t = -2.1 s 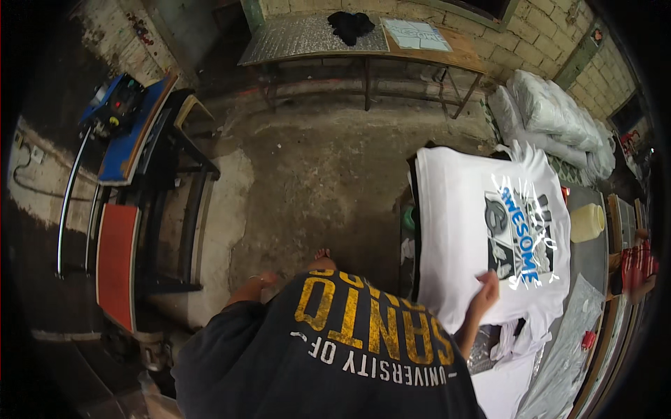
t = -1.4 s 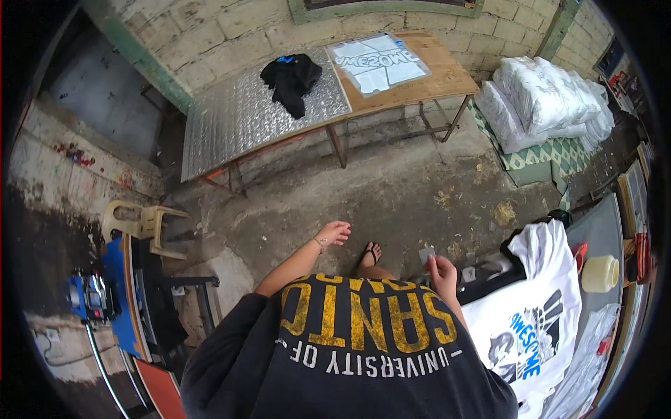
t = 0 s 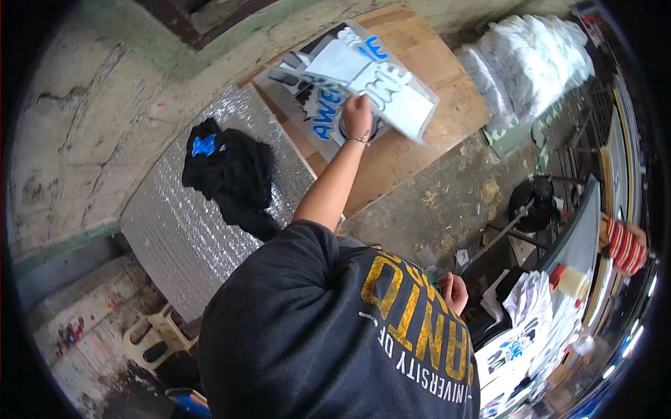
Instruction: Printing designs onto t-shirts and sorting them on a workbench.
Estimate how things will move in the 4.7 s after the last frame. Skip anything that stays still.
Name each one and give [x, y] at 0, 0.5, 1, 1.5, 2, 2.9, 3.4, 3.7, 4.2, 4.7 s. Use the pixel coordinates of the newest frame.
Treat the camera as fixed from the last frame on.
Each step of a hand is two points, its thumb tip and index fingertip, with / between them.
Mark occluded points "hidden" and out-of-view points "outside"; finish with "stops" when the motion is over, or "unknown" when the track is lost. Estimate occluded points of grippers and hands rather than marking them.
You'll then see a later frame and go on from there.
AWESOME design transfer sheet: [365, 84] [539, 228] [489, 396] outside outside [512, 367] [512, 361] stops
left hand: [366, 98]/[366, 107] [529, 310]/[524, 305] outside outside outside [516, 349]/[514, 345] [516, 345]/[513, 342] [518, 341]/[515, 339] [519, 340]/[516, 336] [510, 349]/[515, 344]
right hand: [449, 276]/[444, 279] [506, 313]/[542, 319] outside outside outside [518, 377]/[521, 375] [515, 368]/[518, 365] [517, 368]/[520, 365] [517, 367]/[520, 365] [513, 371]/[518, 370]

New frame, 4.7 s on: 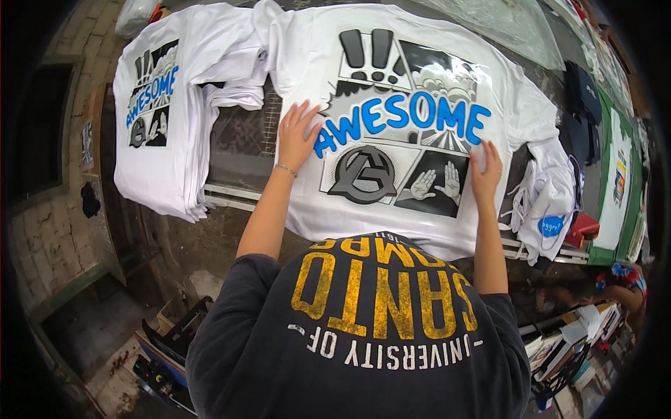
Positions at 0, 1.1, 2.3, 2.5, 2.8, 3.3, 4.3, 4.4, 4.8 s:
AWESOME design transfer sheet: [399, 124] [383, 106] stops
white t-shirt: [396, 131] [392, 119] [378, 121] [378, 117] [381, 122] stops
left hand: [318, 123]/[315, 107] [310, 10]/[306, 3] [341, 7]/outside [340, 4]/outside [336, 20]/[340, 6] [290, 137]/[288, 118] [294, 147]/[292, 124] [291, 148]/[286, 124] [291, 163]/[288, 140]
right hand: [473, 152]/[485, 139] [496, 57]/[498, 51] [464, 37]/[468, 34] [462, 36]/[468, 32] [465, 48]/[464, 36] [451, 183]/[457, 165] [438, 188]/[446, 168] [439, 188]/[449, 168] [424, 197]/[433, 175]

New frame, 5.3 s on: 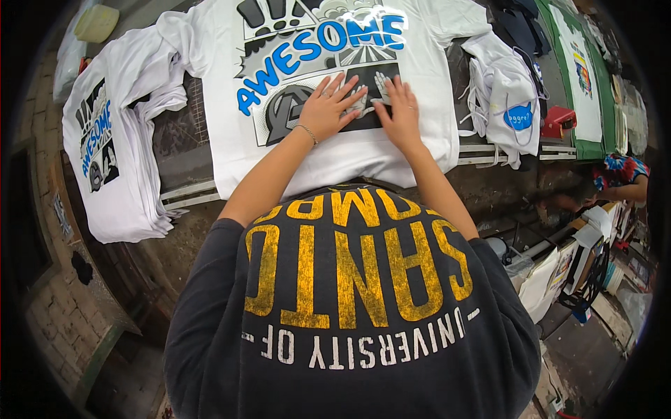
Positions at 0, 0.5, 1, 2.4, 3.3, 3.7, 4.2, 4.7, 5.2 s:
left hand: [359, 112]/[368, 89] [372, 107]/[376, 90] [373, 105]/[385, 87] [257, 145]/[250, 126] unknown
right hand: [378, 106]/[387, 84] [382, 109]/[385, 101] [406, 116]/[405, 98] [413, 108]/[411, 90] unknown

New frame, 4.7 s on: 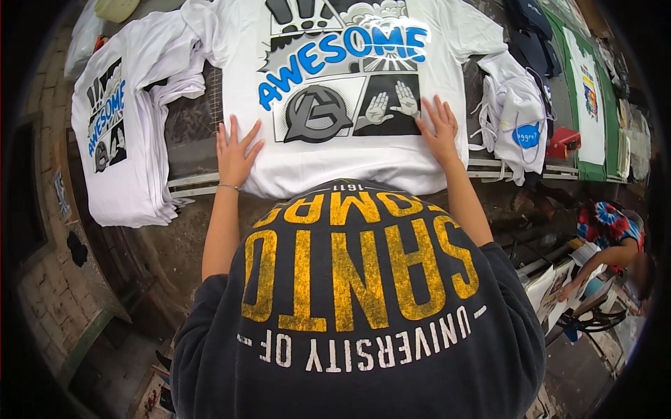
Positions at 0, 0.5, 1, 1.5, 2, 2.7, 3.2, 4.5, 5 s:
left hand: [261, 144]/[259, 124] [262, 144]/[259, 123] [276, 134]/[256, 110] [297, 135]/[271, 111] [293, 137]/[270, 114] [279, 140]/[260, 116] [285, 137]/[264, 113] unknown
right hand: [419, 121]/[424, 101] [407, 132]/[425, 105] [413, 129]/[428, 103] [419, 129]/[430, 104] [423, 129]/[430, 105] unknown

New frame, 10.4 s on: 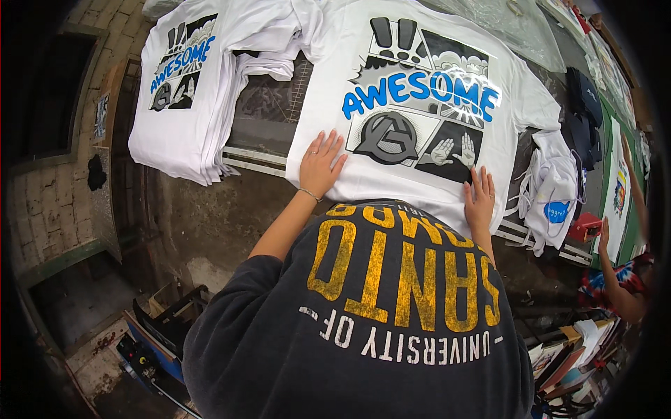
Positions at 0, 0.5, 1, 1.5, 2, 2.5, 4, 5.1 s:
left hand: [345, 157]/[341, 138] [340, 157]/[339, 138] [357, 174]/[356, 157] [343, 283]/[362, 292] [363, 277]/[381, 279] [418, 180]/[429, 165] [507, 191]/[504, 190] [575, 231]/[581, 228]

